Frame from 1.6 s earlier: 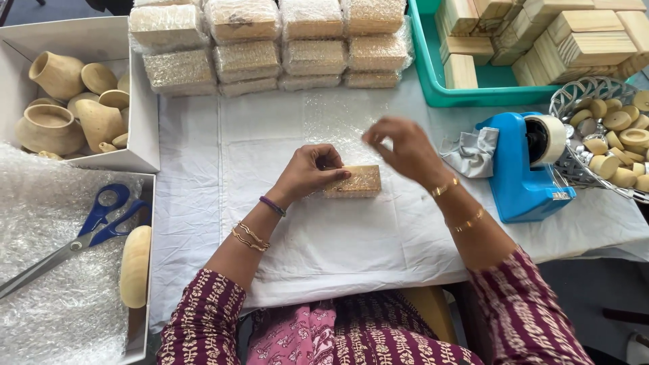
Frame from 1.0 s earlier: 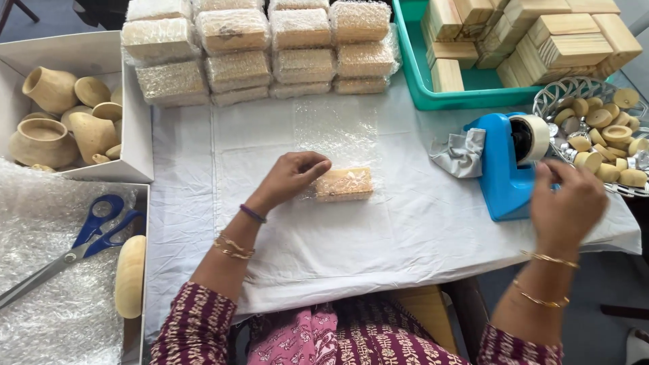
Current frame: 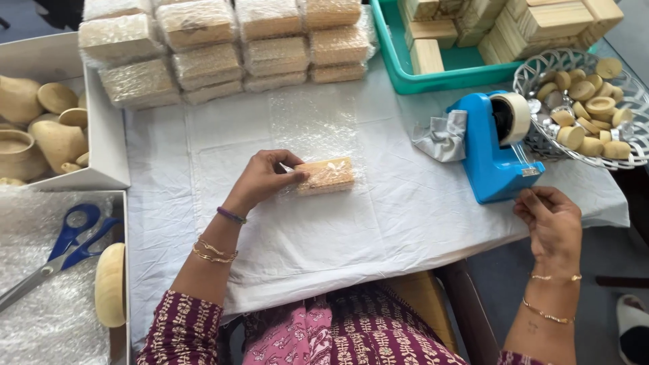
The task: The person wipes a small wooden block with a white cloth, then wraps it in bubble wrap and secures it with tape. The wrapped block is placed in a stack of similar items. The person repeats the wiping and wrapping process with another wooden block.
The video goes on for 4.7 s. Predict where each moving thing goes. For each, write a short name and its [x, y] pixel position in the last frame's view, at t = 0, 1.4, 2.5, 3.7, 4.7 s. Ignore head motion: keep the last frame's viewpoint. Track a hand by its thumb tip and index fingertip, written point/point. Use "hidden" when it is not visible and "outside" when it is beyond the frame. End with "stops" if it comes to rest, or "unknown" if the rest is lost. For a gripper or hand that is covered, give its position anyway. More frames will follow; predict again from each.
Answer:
small wooden block: [324, 175] [324, 178] [325, 176] [317, 139] [321, 172]
small bubble wrap sheet: [315, 137] [310, 139] [310, 131] [316, 132] [321, 169]
left hand: [307, 176]/[303, 169] [302, 175]/[302, 172] [323, 195]/[318, 170] [307, 135]/[295, 114] [308, 188]/[305, 158]
right hand: [526, 191]/[528, 191] [312, 176]/[310, 156] [312, 170]/[313, 163] [328, 139]/[328, 129] [337, 187]/[332, 157]

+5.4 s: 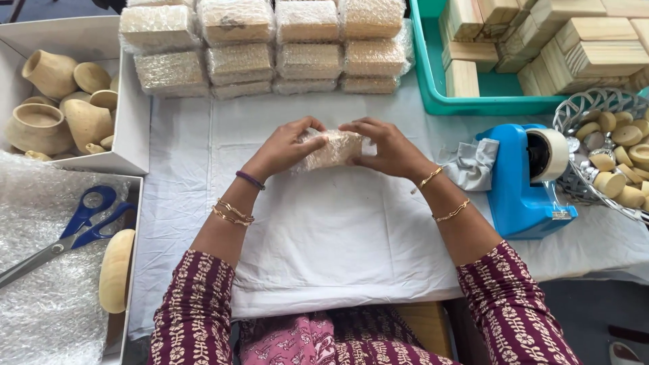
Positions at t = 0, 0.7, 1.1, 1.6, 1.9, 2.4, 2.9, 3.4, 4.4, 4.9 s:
small wooden block: [333, 150] [329, 139] [337, 132] stops
small bubble wrap sheet: [333, 150] [329, 139] [337, 132] [338, 131] [332, 130] [333, 132] stops
left hand: [326, 142]/[322, 134] [319, 144]/[319, 138] [326, 157]/[327, 137] [326, 155]/[325, 133] [321, 155]/[320, 143] [323, 154]/[323, 143] [325, 155]/[324, 146] [324, 157]/[324, 145] stops
right hand: [349, 165]/[340, 125] [339, 158]/[331, 126] [350, 143]/[345, 136] [557, 186]/[569, 191] [569, 205]/[569, 209] [567, 231]/[573, 225] [468, 233]/[469, 234] [342, 127]/[346, 131] [338, 168]/[355, 118] [344, 160]/[371, 105]

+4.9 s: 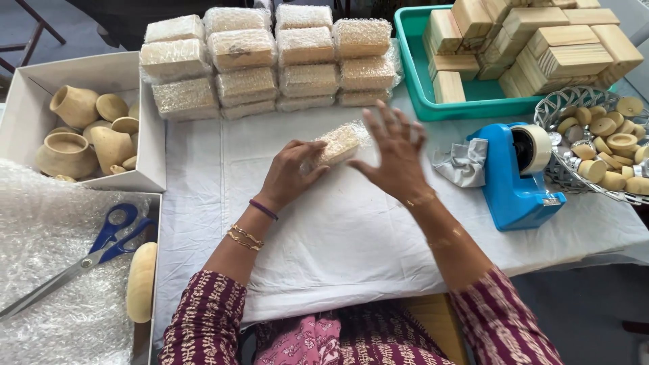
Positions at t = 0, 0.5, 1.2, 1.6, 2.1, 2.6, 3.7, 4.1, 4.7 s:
small wooden block: [336, 146] [336, 145] [336, 144] [334, 143] [334, 147] [335, 145] [324, 155] [322, 144] [304, 161]
small bubble wrap sheet: [338, 145] [338, 143] [338, 143] [336, 142] [336, 146] [335, 145] [322, 156] [319, 139] [299, 152]
left hand: [327, 170]/[325, 143] [323, 168]/[317, 158] [322, 166]/[317, 161] [322, 165]/[317, 160] [318, 173]/[319, 165] [315, 171]/[319, 165] [318, 179]/[295, 120] [305, 154]/[307, 128] [290, 141]/[287, 125]
right hand: [346, 168]/[368, 116] [547, 186]/[549, 184] [568, 220]/[577, 224] [556, 214]/[558, 219] [390, 194]/[393, 196] [331, 155]/[353, 144] [333, 172]/[327, 129] [309, 171]/[339, 140] [328, 180]/[334, 158]

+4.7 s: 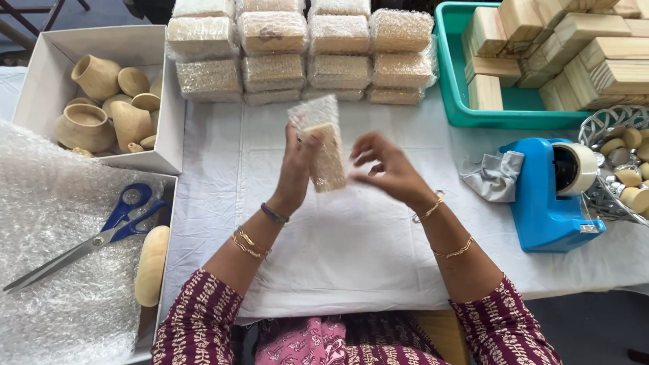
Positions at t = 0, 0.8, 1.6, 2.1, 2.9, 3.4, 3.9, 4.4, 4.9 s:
small wooden block: [324, 155] [351, 170] [348, 167] [355, 176] [353, 180] [358, 177] stops
small bubble wrap sheet: [320, 145] [351, 165] [348, 164] [355, 174] [353, 180] [358, 177] stops
left hand: [312, 133]/[309, 115] [341, 152]/[351, 140] [339, 153]/[342, 135] [353, 161]/[354, 153] [352, 161]/[351, 159] [361, 176]/[358, 165] [366, 170]/[375, 153] [374, 172]/[373, 152] [371, 171]/[370, 143]
right hand: [349, 177]/[356, 154] [355, 166]/[364, 143] [359, 159]/[364, 147] [364, 164]/[360, 147] [360, 166]/[355, 151] [363, 170]/[362, 164] [371, 186]/[364, 179] [593, 221]/[596, 223] [592, 234]/[595, 235]

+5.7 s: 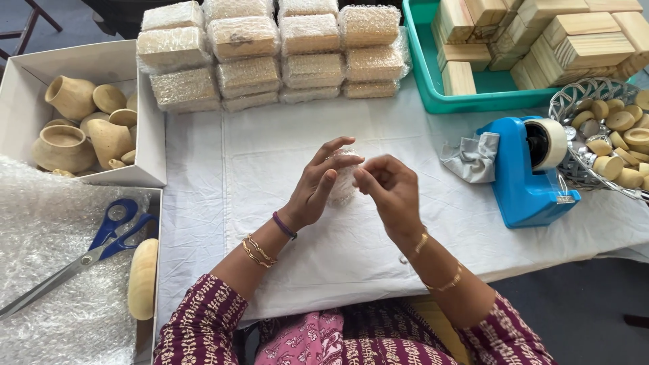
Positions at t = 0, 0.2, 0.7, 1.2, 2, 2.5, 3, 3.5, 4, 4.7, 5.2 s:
small wooden block: [343, 178] [340, 180] [340, 174] [333, 127] [331, 157] [349, 153] [354, 154] [348, 153] [348, 160] [349, 155] [350, 155]
small bubble wrap sheet: [343, 178] [340, 180] [340, 174] [333, 127] [331, 157] [349, 153] [354, 154] [348, 153] [348, 160] [349, 155] [350, 155]
left hand: [332, 172]/[360, 161] [338, 171]/[358, 158] [340, 158]/[349, 148] [304, 137]/[299, 129] [329, 151]/[329, 137] [350, 137]/[349, 131] [351, 145]/[354, 120] [340, 139]/[345, 124] [350, 143]/[349, 142] [350, 145]/[348, 138] [298, 104]/[286, 85]
right hand: [358, 174]/[362, 174] [352, 168]/[373, 165] [334, 193]/[361, 185] [350, 142]/[362, 109] [335, 165]/[335, 145] [356, 145]/[366, 132] [359, 142]/[371, 128] [368, 140]/[369, 117] [360, 146]/[358, 141] [355, 148]/[353, 131] [361, 145]/[357, 135]

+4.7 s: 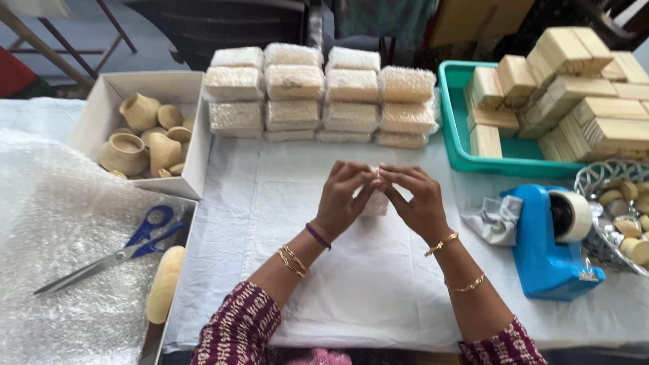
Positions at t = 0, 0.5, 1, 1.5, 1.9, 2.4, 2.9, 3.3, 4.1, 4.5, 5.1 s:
small wooden block: [375, 193] [376, 193] [373, 196] [372, 206] [375, 192] [377, 190] [375, 190] [372, 190] [378, 191] [382, 196] [384, 195]
small bubble wrap sheet: [375, 193] [376, 193] [373, 196] [372, 206] [375, 192] [377, 190] [375, 190] [372, 190] [378, 191] [382, 196] [384, 195]
left hand: [377, 183]/[376, 177] [335, 142]/[326, 124] [383, 195]/[384, 177] [377, 189]/[371, 157] [379, 193]/[376, 176] [382, 192]/[376, 175] [380, 188]/[373, 171] [380, 191]/[373, 175] [384, 193]/[378, 176] [392, 204]/[389, 189] [392, 203]/[380, 181]
right hand: [382, 187]/[381, 171] [387, 185]/[384, 175] [384, 188]/[382, 183] [240, 157]/[213, 76] [520, 178]/[524, 177] [578, 250]/[588, 256] [596, 292]/[599, 294] [584, 282]/[584, 288] [551, 306]/[548, 310] [395, 184]/[398, 189] [393, 188]/[408, 185]

